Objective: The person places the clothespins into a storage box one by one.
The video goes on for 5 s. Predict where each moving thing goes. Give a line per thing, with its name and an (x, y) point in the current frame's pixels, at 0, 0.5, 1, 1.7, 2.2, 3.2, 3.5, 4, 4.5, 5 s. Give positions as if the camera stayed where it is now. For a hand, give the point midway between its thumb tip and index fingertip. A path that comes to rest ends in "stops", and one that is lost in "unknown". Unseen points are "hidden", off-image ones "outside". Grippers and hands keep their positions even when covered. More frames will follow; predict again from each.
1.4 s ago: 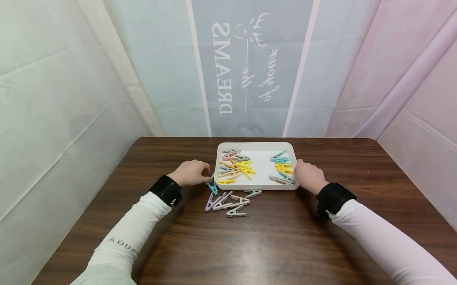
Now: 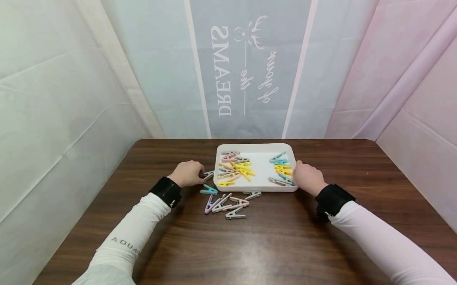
gray clothespin: (208, 175) (204, 159) (239, 165) (245, 181) stops
left hand: (206, 179) (202, 162) (234, 167) (239, 180) (240, 180) (236, 180) (217, 179) (208, 188) (208, 191) (207, 192)

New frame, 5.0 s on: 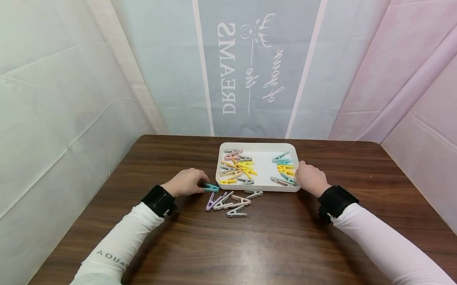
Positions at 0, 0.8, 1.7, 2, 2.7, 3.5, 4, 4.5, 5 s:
turquoise clothespin: (211, 188) (205, 168) (250, 150) (251, 152) stops
left hand: (209, 190) (202, 170) (245, 148) (248, 150) (253, 148) (238, 155) (217, 188) (217, 201) (217, 202)

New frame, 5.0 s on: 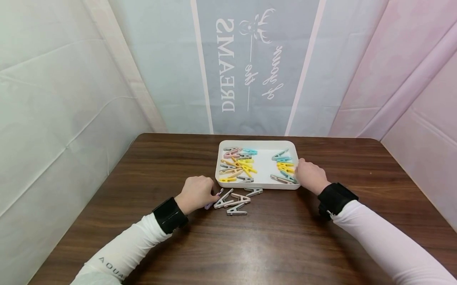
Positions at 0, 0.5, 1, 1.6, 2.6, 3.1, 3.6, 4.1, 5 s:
purple clothespin: (211, 202) (213, 197) (208, 191) (240, 169) hidden hidden (259, 178) stops
left hand: (217, 200) (214, 200) (210, 191) (243, 172) (272, 176) (269, 176) (265, 171) (235, 195) (228, 201)

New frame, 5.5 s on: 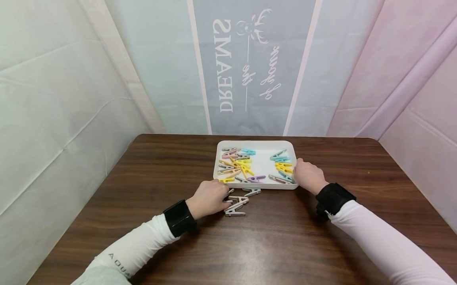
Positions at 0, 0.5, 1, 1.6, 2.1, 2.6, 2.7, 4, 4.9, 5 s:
gray clothespin: (228, 196) (226, 195) (231, 180) (258, 159) (271, 164) (266, 170) (266, 169) (260, 170) stops
left hand: (229, 203) (227, 204) (234, 187) (260, 167) (269, 166) (265, 165) (264, 165) (241, 212) (245, 218) (245, 218)

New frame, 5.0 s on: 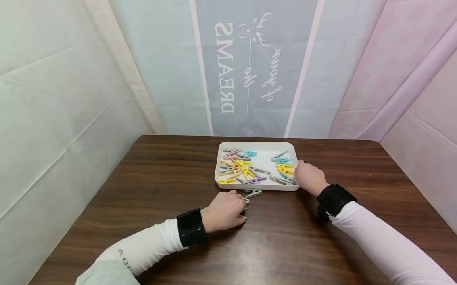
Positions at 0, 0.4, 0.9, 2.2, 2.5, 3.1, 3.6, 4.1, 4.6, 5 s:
gray clothespin: (242, 215) (243, 214) (246, 198) (268, 158) (265, 160) (257, 162) stops
left hand: (246, 219) (247, 218) (249, 204) (271, 160) (268, 161) (265, 160) (253, 175) (243, 206) (238, 205) (237, 208)

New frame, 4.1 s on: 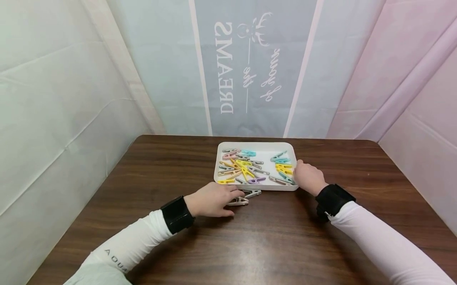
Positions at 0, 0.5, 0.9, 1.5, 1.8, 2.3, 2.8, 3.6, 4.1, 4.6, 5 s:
pale pink clothespin: (239, 201) (238, 202) (238, 204) (251, 187) (263, 168) (270, 162) (271, 164) stops
left hand: (243, 207) (238, 205) (236, 209) (251, 188) (263, 171) (269, 163) stops

